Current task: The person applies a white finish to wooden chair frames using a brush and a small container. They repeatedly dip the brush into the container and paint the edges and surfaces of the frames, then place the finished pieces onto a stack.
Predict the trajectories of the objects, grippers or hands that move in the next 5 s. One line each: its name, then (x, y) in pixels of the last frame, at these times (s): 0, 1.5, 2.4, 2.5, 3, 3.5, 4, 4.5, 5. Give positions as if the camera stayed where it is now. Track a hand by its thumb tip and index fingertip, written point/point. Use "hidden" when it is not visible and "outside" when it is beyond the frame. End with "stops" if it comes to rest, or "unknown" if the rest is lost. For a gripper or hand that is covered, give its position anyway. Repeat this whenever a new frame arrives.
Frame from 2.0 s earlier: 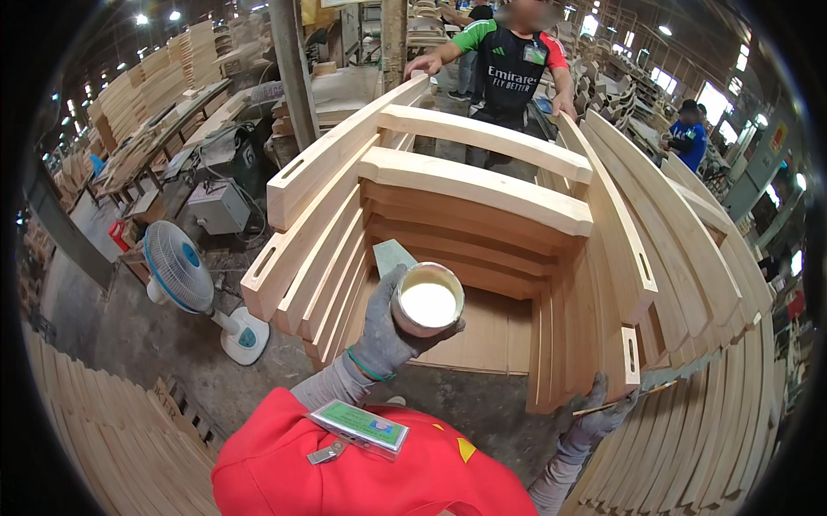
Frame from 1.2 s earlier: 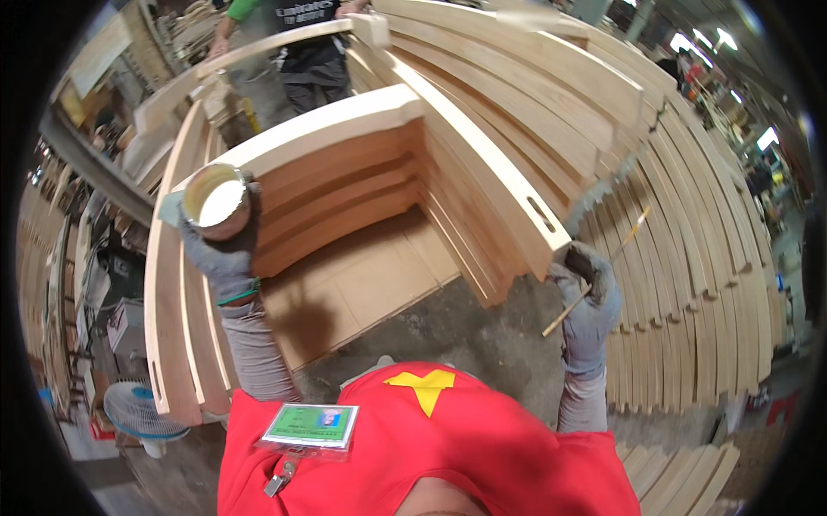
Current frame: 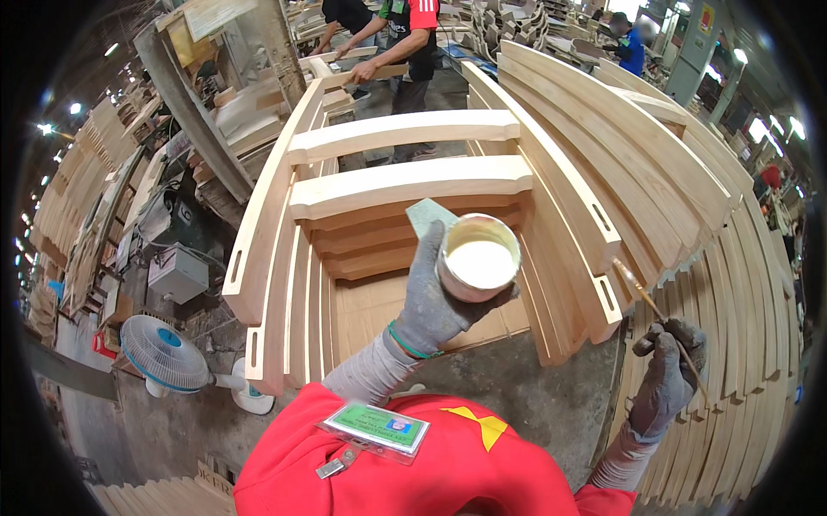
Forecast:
small cup of white finish: (478, 259) (524, 297) (463, 295) (462, 294) (455, 290) (449, 289) (449, 291) (469, 327) (474, 381)
thin wooden-handled brush: (662, 322) (585, 394) (675, 298) (674, 296) (665, 268) (649, 264) (656, 271) (665, 314) (577, 387)
flat grey-green scraper: (429, 218) (457, 245) (424, 254) (423, 253) (414, 248) (408, 247) (406, 249) (417, 293) (391, 345)
left hand: (433, 228)/(489, 224) (478, 258)/(522, 241) (445, 275)/(462, 263) (472, 296)/(462, 264) (456, 288)/(451, 258) (437, 275)/(446, 254) (469, 302)/(451, 258) (497, 337)/(466, 289) (417, 365)/(446, 323)
right hand: (669, 337)/(668, 323) (567, 398)/(568, 394) (660, 287)/(659, 295) (658, 284)/(658, 291) (650, 257)/(650, 267) (628, 275)/(625, 265) (632, 283)/(629, 272) (651, 321)/(652, 308) (575, 398)/(578, 383)

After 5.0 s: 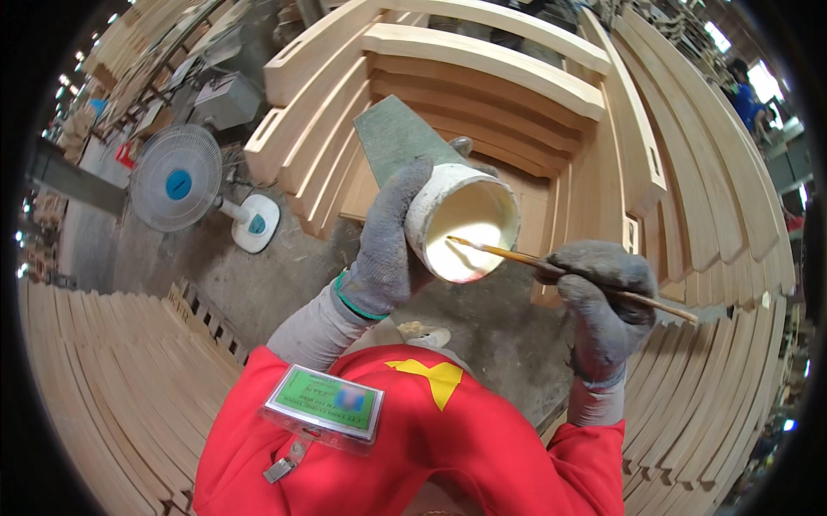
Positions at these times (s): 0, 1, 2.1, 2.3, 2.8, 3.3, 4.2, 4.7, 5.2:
small cup of white finish: (463, 224) (225, 193) (226, 200) (226, 200) (236, 203) (223, 199) (211, 220) (237, 257) (330, 240)
thin wooden-handled brush: (572, 273) (252, 276) (277, 41) (271, 54) (259, 69) (264, 54) (258, 97) (284, 240) (621, 334)
flat grey-green scraper: (398, 139) (175, 192) (184, 198) (185, 197) (193, 198) (184, 192) (173, 201) (206, 197) (305, 184)
left hand: (413, 164)/(462, 154) (179, 196)/(221, 159) (244, 205)/(228, 176) (244, 208)/(223, 175) (259, 210)/(230, 182) (204, 199)/(233, 173) (178, 212)/(210, 190) (217, 262)/(262, 221) (357, 266)/(353, 213)
right hand: (565, 288)/(576, 269) (248, 289)/(260, 288) (257, 46)/(274, 50) (253, 55)/(270, 55) (242, 90)/(258, 86) (247, 83)/(265, 77) (255, 87)/(266, 77) (269, 261)/(263, 256) (595, 342)/(614, 332)

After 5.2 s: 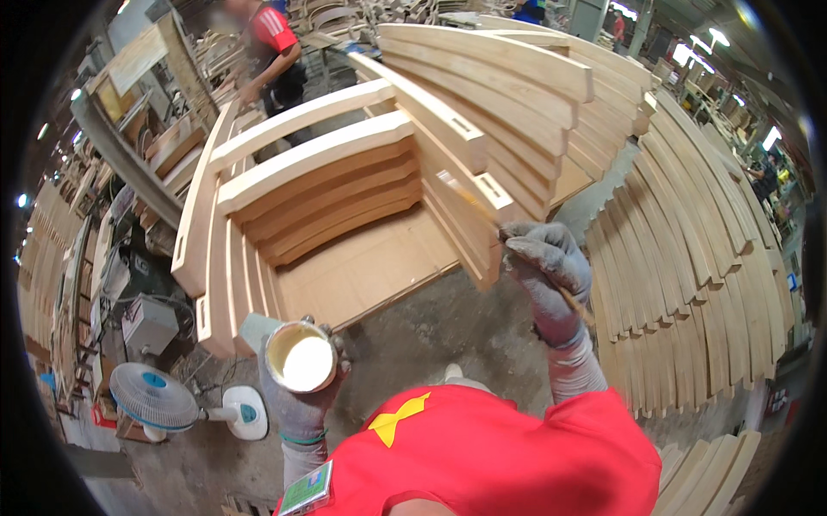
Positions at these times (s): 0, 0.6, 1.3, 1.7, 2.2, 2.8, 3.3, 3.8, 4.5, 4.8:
small cup of white finish: (301, 357) (373, 310) (394, 273) (399, 248) (384, 237) (385, 243) (390, 246) (387, 254) stops
thin wooden-handled brush: (517, 245) (517, 232) (508, 218) stops
flat grey-green scraper: (257, 332) (332, 293) (358, 251) (364, 225) (346, 221) (345, 226) (350, 230) (346, 238) stops
left hand: (331, 359)/(302, 329) (360, 302)/(373, 287) (375, 261)/(401, 245) (375, 233)/(404, 220) (371, 234)/(385, 215) (407, 246)/(389, 223) (413, 247)/(390, 221) (364, 248)/(388, 227) stops
right hand: (509, 266)/(507, 249) (483, 247)/(505, 214) (470, 233)/(496, 199) (470, 235)/(498, 200) (466, 236)/(494, 202) (463, 237)/(488, 204) (470, 232)/(500, 200) stops

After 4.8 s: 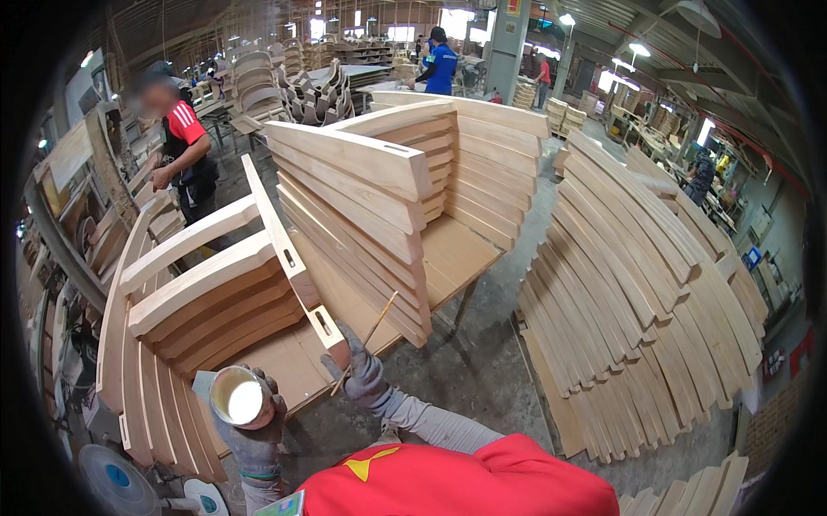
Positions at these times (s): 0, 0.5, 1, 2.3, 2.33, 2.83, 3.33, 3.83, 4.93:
flat grey-green scraper: (204, 386) (206, 386) (205, 390) (209, 395) (208, 396) (202, 391) (201, 391) (202, 396) (202, 403)

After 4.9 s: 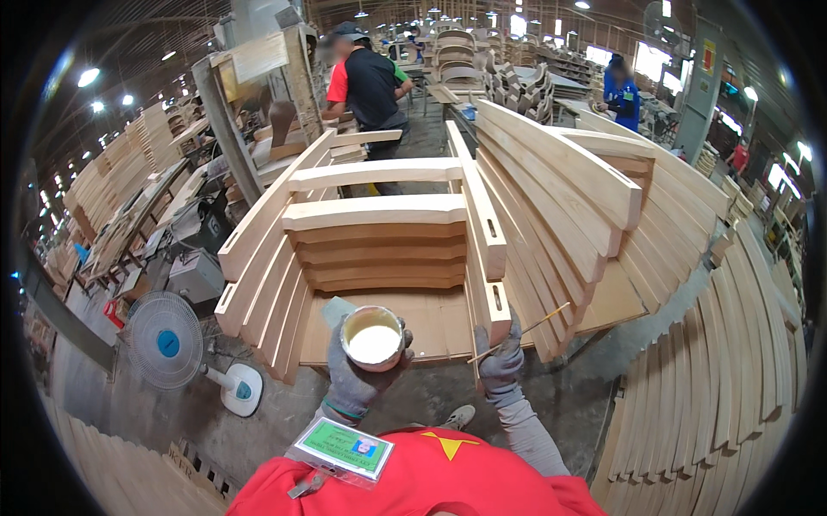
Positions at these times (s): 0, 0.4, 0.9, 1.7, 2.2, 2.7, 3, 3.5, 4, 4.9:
small cup of white finish: (373, 339) (375, 340) (372, 344) (366, 348) (365, 347) (363, 346) (370, 344) (372, 346) (360, 357) (343, 358)
flat grey-green scraper: (337, 312) (339, 311) (338, 314) (331, 319) (332, 318) (333, 317) (343, 315) (346, 317) (332, 330) (314, 333)
left hand: (348, 321)/(385, 318) (351, 320)/(388, 318) (349, 323)/(384, 321) (347, 327)/(379, 326) (337, 328)/(378, 325) (367, 342)/(381, 330) (353, 325)/(385, 324) (358, 331)/(386, 329) (347, 342)/(373, 338) (333, 347)/(354, 336)

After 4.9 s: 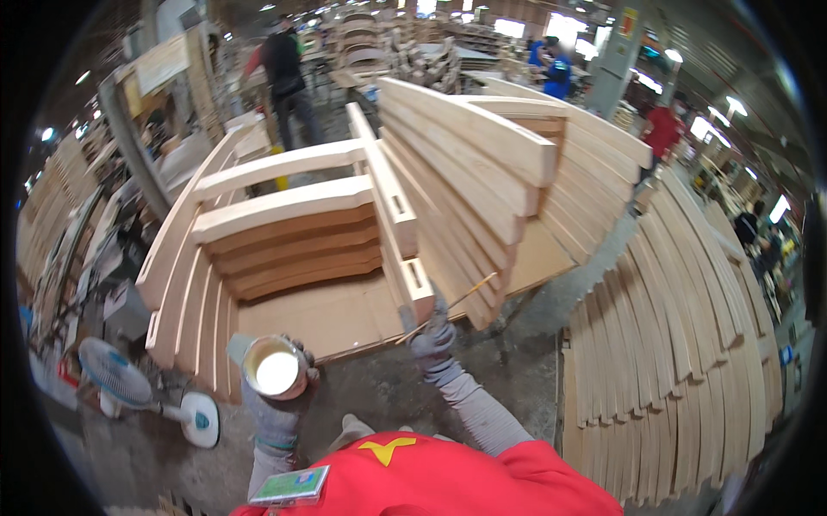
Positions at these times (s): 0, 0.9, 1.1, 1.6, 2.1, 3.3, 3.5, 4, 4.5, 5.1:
small cup of white finish: (275, 368) (164, 406) (157, 397) (130, 391) (121, 423) (132, 421) (131, 421) (132, 399) (140, 383) (149, 326)
thin wooden-handled brush: (447, 308) (459, 309) hidden hidden hidden hidden hidden hidden (472, 319) (446, 255)
flat grey-green scraper: (240, 348) (133, 404) (129, 398) (108, 387) (102, 421) (111, 416) (110, 414) (107, 386) hidden hidden
wooden chair frame: (283, 204) (283, 204) (283, 204) (283, 204) (283, 204) (283, 204) (283, 204) (283, 204) (273, 211) (291, 178)
left hand: (262, 359)/(281, 343) (142, 415)/(152, 384) (138, 401)/(144, 376) (130, 394)/(124, 371) (124, 422)/(118, 406) (124, 420)/(130, 405) (131, 419)/(131, 405) (121, 401)/(131, 381) (158, 395)/(133, 369) (162, 341)/(143, 319)
right hand: (400, 311)/(432, 286) (428, 296)/(453, 280) (418, 289)/(449, 275) (440, 277)/(473, 270) (439, 282)/(480, 273) (439, 286)/(478, 282) (439, 286)/(478, 282) (439, 286)/(486, 284) (436, 313)/(463, 298) (411, 255)/(431, 245)

